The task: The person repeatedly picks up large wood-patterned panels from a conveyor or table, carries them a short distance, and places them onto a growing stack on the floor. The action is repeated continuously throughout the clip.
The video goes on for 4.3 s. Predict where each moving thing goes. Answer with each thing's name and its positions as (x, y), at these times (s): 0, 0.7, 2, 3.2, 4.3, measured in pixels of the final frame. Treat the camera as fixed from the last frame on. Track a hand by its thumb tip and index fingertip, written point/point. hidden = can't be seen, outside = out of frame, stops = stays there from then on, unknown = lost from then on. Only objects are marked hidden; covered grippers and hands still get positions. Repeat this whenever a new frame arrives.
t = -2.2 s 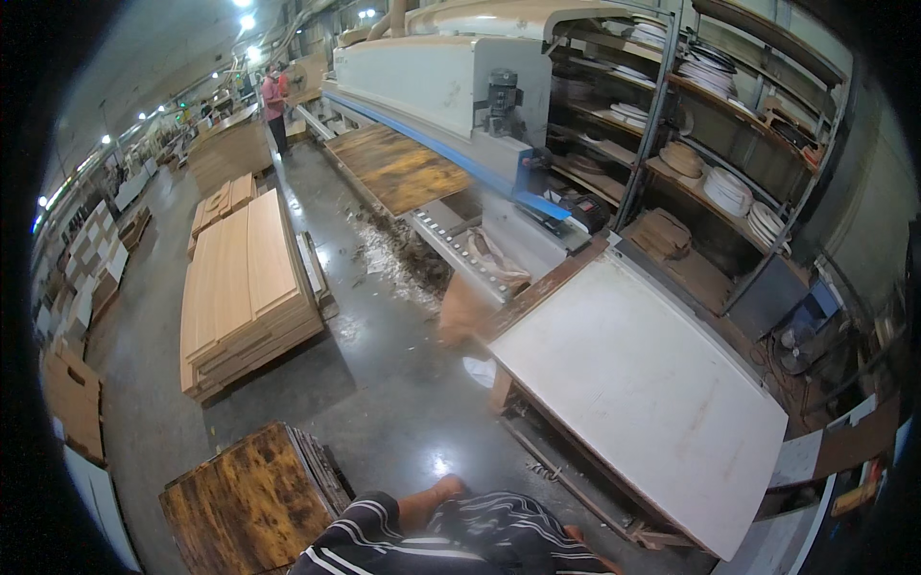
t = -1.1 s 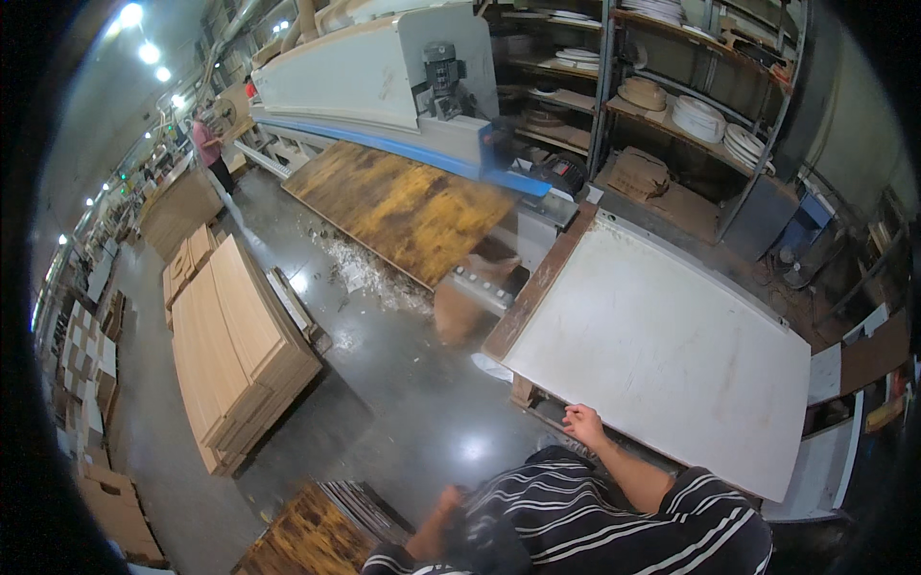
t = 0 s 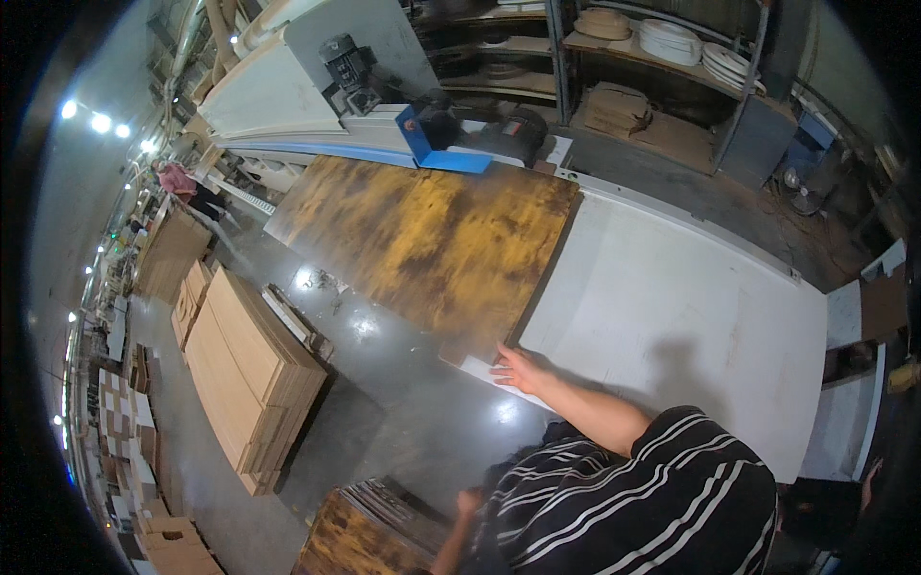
yellow-brown wood-patterned panel: (424, 244) (452, 316) (730, 460) (727, 534) hidden
left hand: (482, 492)/(481, 489) (488, 492)/(492, 488) (516, 521)/(518, 516) (541, 473)/(545, 464) outside
right hand: (501, 343)/(503, 351) (586, 374)/(592, 375) (699, 421)/(700, 420) (771, 526)/(763, 531) (798, 427)/(795, 429)

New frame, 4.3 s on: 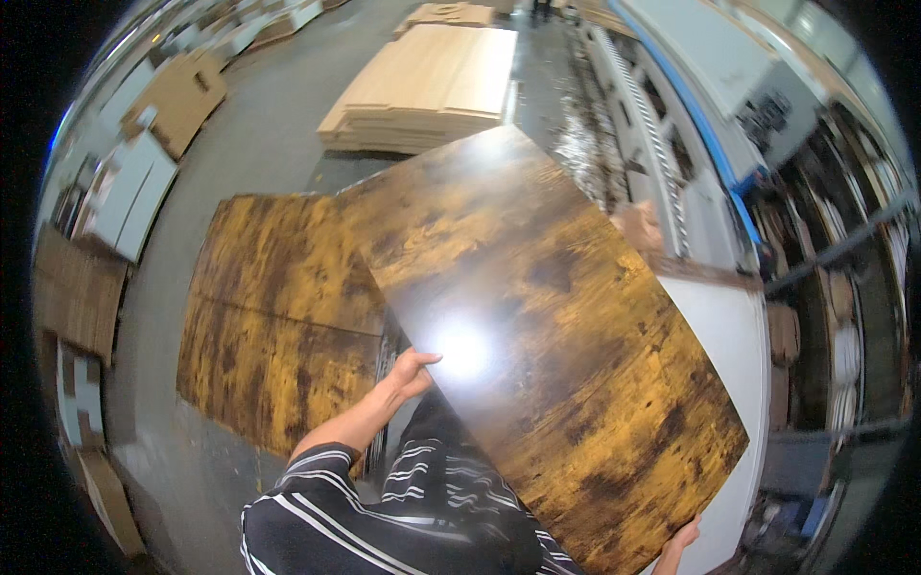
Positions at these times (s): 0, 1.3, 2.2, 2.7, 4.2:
yellow-brown wood-patterned panel: (554, 331) (164, 198) (174, 205) (173, 198) (179, 193)
left hand: (436, 356)/(443, 341) (194, 380)/(196, 396) (236, 402)/(213, 378) (223, 389)/(203, 360) (203, 392)/(191, 361)
right hand: (699, 513)/(686, 522) (349, 288)/(350, 323) (342, 244)/(319, 224) (330, 225)/(306, 207) (313, 222)/(295, 208)

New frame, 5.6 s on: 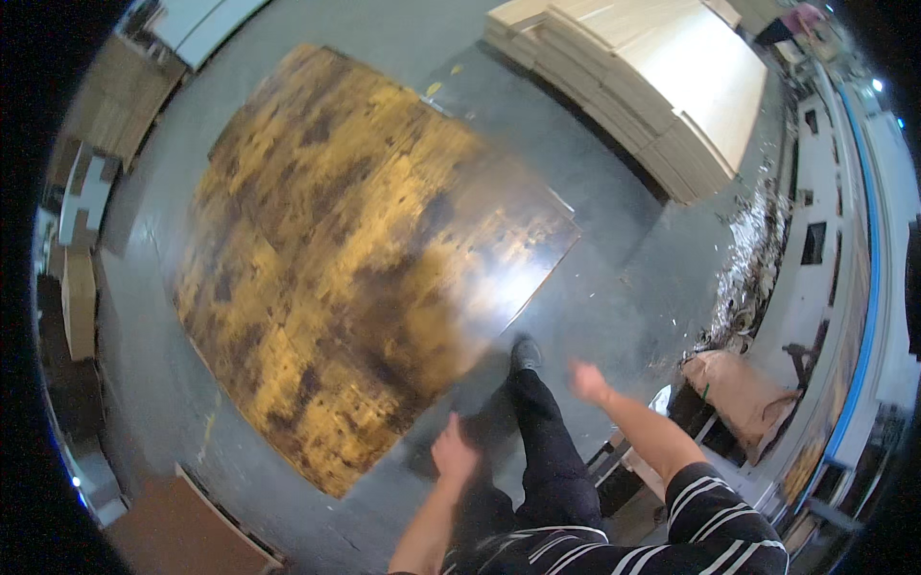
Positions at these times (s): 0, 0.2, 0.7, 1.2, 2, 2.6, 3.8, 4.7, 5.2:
yellow-brown wood-patterned panel: hidden (822, 410) (822, 410) (822, 410) (721, 501) (695, 533) (610, 531) (607, 535) (641, 531)
left hand: (469, 437)/(450, 415) (461, 472)/(462, 463) (382, 427)/(382, 422) (467, 456)/(473, 445) (469, 442)/(477, 425) (501, 427)/(506, 418) (612, 521)/(600, 510) (601, 538)/(598, 525) (609, 567)/(616, 554)
right hand: (574, 371)/(575, 351) (577, 467)/(582, 454) (559, 520)/(566, 513) (639, 556)/(635, 547) (620, 572)/(606, 566) outside outside outside outside

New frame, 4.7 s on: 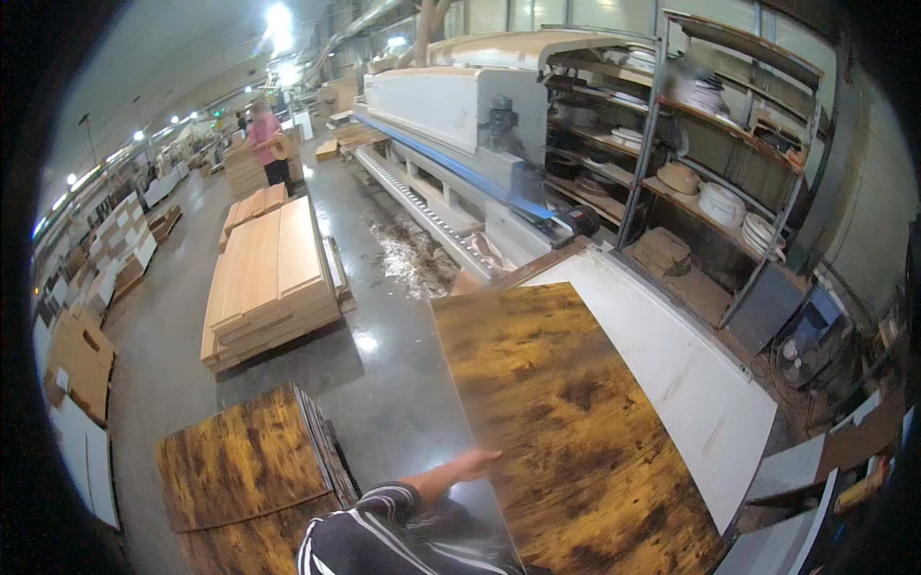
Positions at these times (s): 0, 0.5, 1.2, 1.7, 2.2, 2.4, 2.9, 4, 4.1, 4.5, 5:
yellow-brown wood-patterned panel: (568, 431) (537, 398) (372, 411) (309, 427) (266, 437) (255, 444) (255, 453) (255, 462) (252, 462) stops
left hand: (501, 451)/(505, 451) (488, 448)/(490, 439) (356, 483)/(357, 474) (314, 494)/(333, 500) (315, 484)/(329, 490) (337, 486)/(347, 488) (354, 496)/(361, 516) (385, 492)/(360, 499) (379, 493)/(354, 500) (370, 497)/(346, 504) (366, 503)/(342, 506)
right hand: (661, 480)/(672, 491) (661, 439)/(670, 450) (605, 337)/(613, 349) (481, 295)/(486, 306) (366, 337)/(375, 347) (348, 364)/(353, 376) (361, 407)/(374, 413) (335, 381)/(318, 386) (331, 383)/(314, 388) (319, 386)/(302, 392) (317, 387)/(300, 394)

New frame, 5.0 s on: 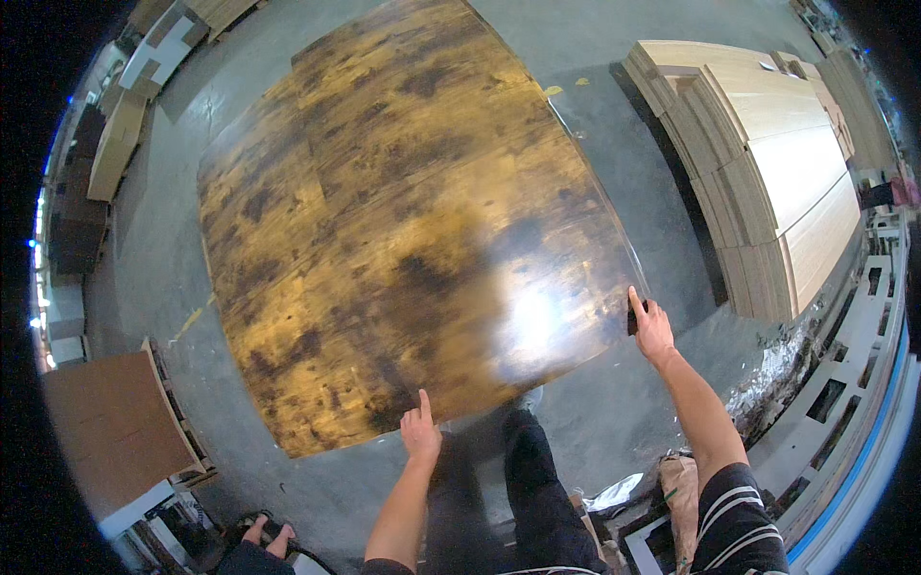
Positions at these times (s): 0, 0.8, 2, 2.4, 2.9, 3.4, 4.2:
yellow-brown wood-patterned panel: (449, 208) (477, 211) stops
left hand: (433, 426)/(422, 391) (467, 469)/(461, 445) (400, 458)/(404, 450) (487, 476)/(500, 466) (449, 523)/(461, 510) (481, 529)/(491, 519) (493, 500)/(502, 492)
right hand: (646, 326)/(635, 288) (556, 432)/(554, 409) (578, 574)/(570, 570) outside outside outside outside

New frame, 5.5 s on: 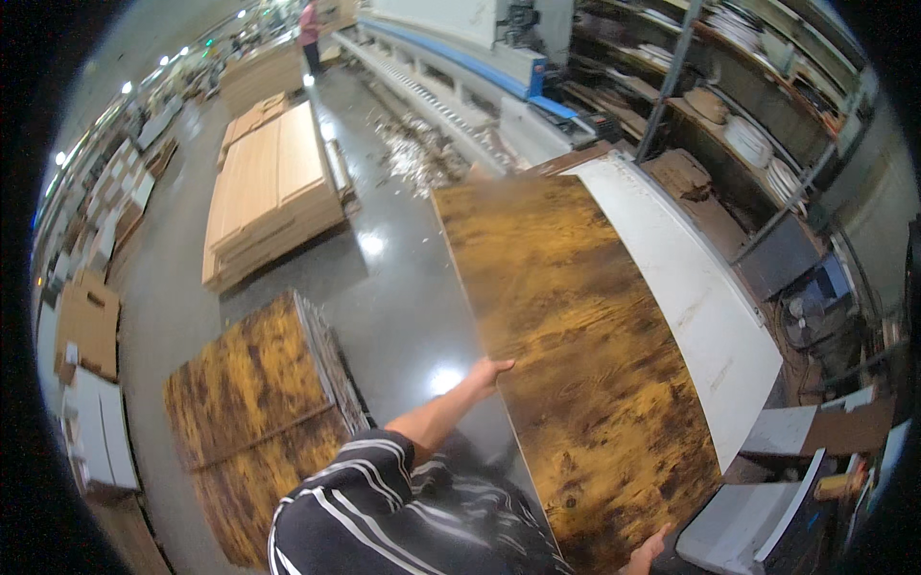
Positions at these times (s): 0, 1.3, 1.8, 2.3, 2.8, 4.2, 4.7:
yellow-brown wood-patterned panel: (583, 359) (342, 345) (289, 342) (249, 364) (253, 387) stops
left hand: (512, 363)/(513, 359) (325, 416)/(335, 415) (314, 388)/(320, 389) (336, 376)/(343, 384) (362, 381)/(348, 403) (354, 407)/(331, 410) (357, 403)/(332, 411)
right hand: (666, 527)/(654, 536) (534, 254)/(540, 267) (375, 246)/(386, 251) (330, 297)/(341, 299) (335, 302)/(321, 296) (311, 287)/(290, 296) (311, 294)/(291, 298)

